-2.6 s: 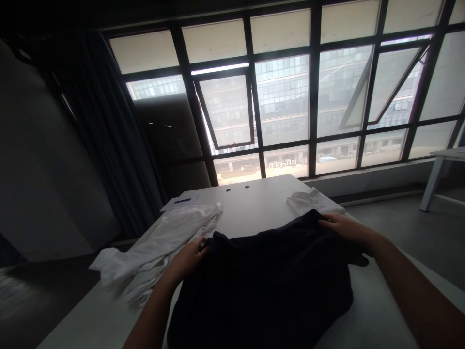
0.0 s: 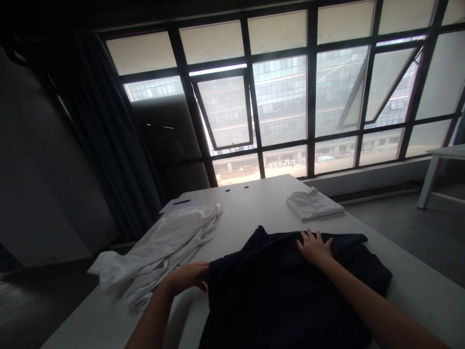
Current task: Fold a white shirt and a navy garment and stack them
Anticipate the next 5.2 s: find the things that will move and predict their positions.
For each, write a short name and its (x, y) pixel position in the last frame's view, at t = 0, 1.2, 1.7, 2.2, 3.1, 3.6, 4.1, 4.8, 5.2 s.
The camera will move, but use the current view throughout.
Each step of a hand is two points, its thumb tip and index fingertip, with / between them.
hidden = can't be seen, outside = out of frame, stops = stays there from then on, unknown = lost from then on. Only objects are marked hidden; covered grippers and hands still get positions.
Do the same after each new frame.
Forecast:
navy shirt: (289, 289) (290, 289) (291, 288) (290, 289) (290, 288) (291, 285) (290, 283) (290, 274) (288, 276)
left hand: (215, 270)/(222, 271) (215, 281)/(230, 254) (226, 298)/(233, 269) (213, 290)/(222, 257) (217, 251)/(223, 234) (207, 242)/(205, 239) (202, 240)/(199, 236) (248, 280)/(255, 268) (241, 308)/(249, 280)
right hand: (299, 240)/(302, 232) (273, 270)/(271, 253) (274, 270)/(271, 252) (274, 270)/(272, 252) (282, 287)/(273, 263) (272, 291)/(267, 256) (269, 296)/(264, 263) (262, 290)/(258, 262) (270, 319)/(259, 274)

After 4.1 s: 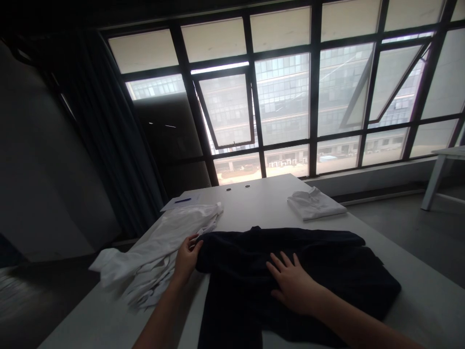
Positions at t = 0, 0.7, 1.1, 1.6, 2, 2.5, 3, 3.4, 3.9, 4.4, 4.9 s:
navy shirt: (291, 283) (291, 274) (289, 277) (287, 290) (282, 301) (277, 295) stops
left hand: (203, 239)/(200, 234) (248, 280)/(256, 268) (241, 308)/(250, 280) outside/(239, 309) (232, 293)/(234, 295) (250, 242)/(247, 239) (245, 230)/(248, 228) (257, 237)/(259, 235) (248, 240)/(250, 231) (242, 234)/(244, 229) (239, 231)/(241, 236)
right hand: (270, 296)/(265, 263) (262, 290)/(258, 262) (270, 320)/(260, 274) (286, 266)/(285, 249) (281, 257)/(281, 254) (288, 247)/(289, 247) (286, 246)/(287, 242) (269, 241)/(264, 227) (273, 225)/(272, 221) (271, 232)/(270, 229) (273, 227)/(272, 225)

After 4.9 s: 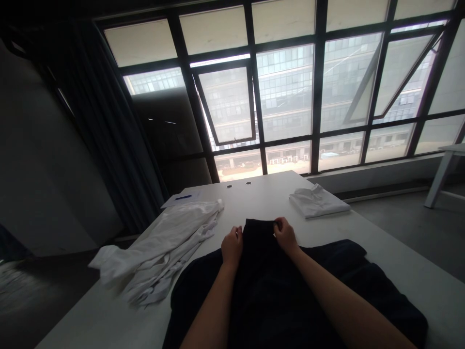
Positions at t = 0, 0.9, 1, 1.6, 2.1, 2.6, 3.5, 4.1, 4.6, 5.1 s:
left hand: (241, 229)/(242, 234) (236, 227)/(235, 227) (236, 227)/(236, 225) (240, 242)/(238, 242) (233, 231)/(234, 226) (236, 243)/(232, 236) (212, 236)/(215, 232) (228, 233)/(229, 227) (249, 244)/(239, 233) (250, 244)/(247, 230)
right hand: (275, 225)/(275, 223) (269, 232)/(270, 228) (266, 237)/(266, 232) (270, 233)/(270, 232) (273, 233)/(270, 232) (270, 234)/(269, 231) (309, 246)/(312, 242) (323, 221)/(323, 220) (317, 225)/(318, 219) (320, 229)/(320, 225)

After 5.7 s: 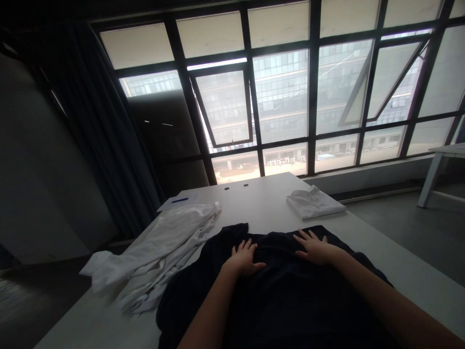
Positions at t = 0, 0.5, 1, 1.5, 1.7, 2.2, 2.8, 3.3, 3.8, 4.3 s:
left hand: (266, 267)/(258, 245) (261, 247)/(252, 237) (259, 246)/(248, 235) (252, 250)/(244, 236) (235, 255)/(227, 241) (230, 257)/(223, 242) (229, 257)/(223, 242) (224, 264)/(223, 255) (230, 274)/(223, 254) (226, 279)/(225, 267)
right hand: (296, 253)/(293, 236) (290, 252)/(291, 235) (288, 244)/(291, 228) unknown

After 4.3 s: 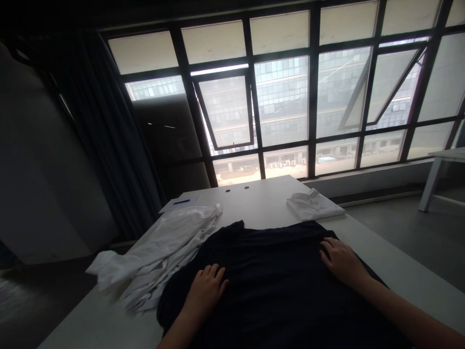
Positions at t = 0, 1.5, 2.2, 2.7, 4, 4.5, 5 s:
navy shirt: (276, 288) (279, 285) (280, 285) (279, 282) (268, 261) (264, 261) (270, 268)
left hand: (228, 279)/(226, 268) (236, 275)/(227, 254) (230, 275)/(223, 254) (244, 302)/(230, 268) (249, 298)/(255, 296) (245, 305)/(255, 300) (239, 335)/(246, 283)
right hand: (320, 253)/(320, 245) (240, 284)/(240, 260) (339, 260)/(346, 244) (324, 280)/(316, 255) (319, 269)/(301, 266) (349, 249)/(338, 250) unknown

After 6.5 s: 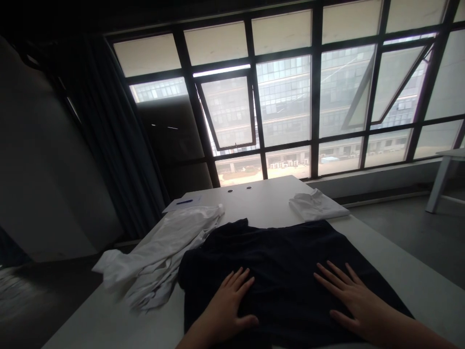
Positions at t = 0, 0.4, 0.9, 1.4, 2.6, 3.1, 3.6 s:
navy shirt: (283, 284) (283, 287) (283, 287) (283, 287) (278, 290) stops
left hand: (257, 326)/(256, 278) (251, 320)/(251, 280) (262, 287)/(259, 260) (240, 288)/(237, 262) (241, 255)/(235, 242) (240, 269)/(236, 253) (248, 249)/(233, 241)
right hand: (333, 314)/(315, 276) (319, 304)/(304, 275) (271, 278)/(265, 258) (314, 269)/(309, 249) (290, 249)/(291, 235) (296, 260)/(295, 243) (296, 246)/(298, 232)

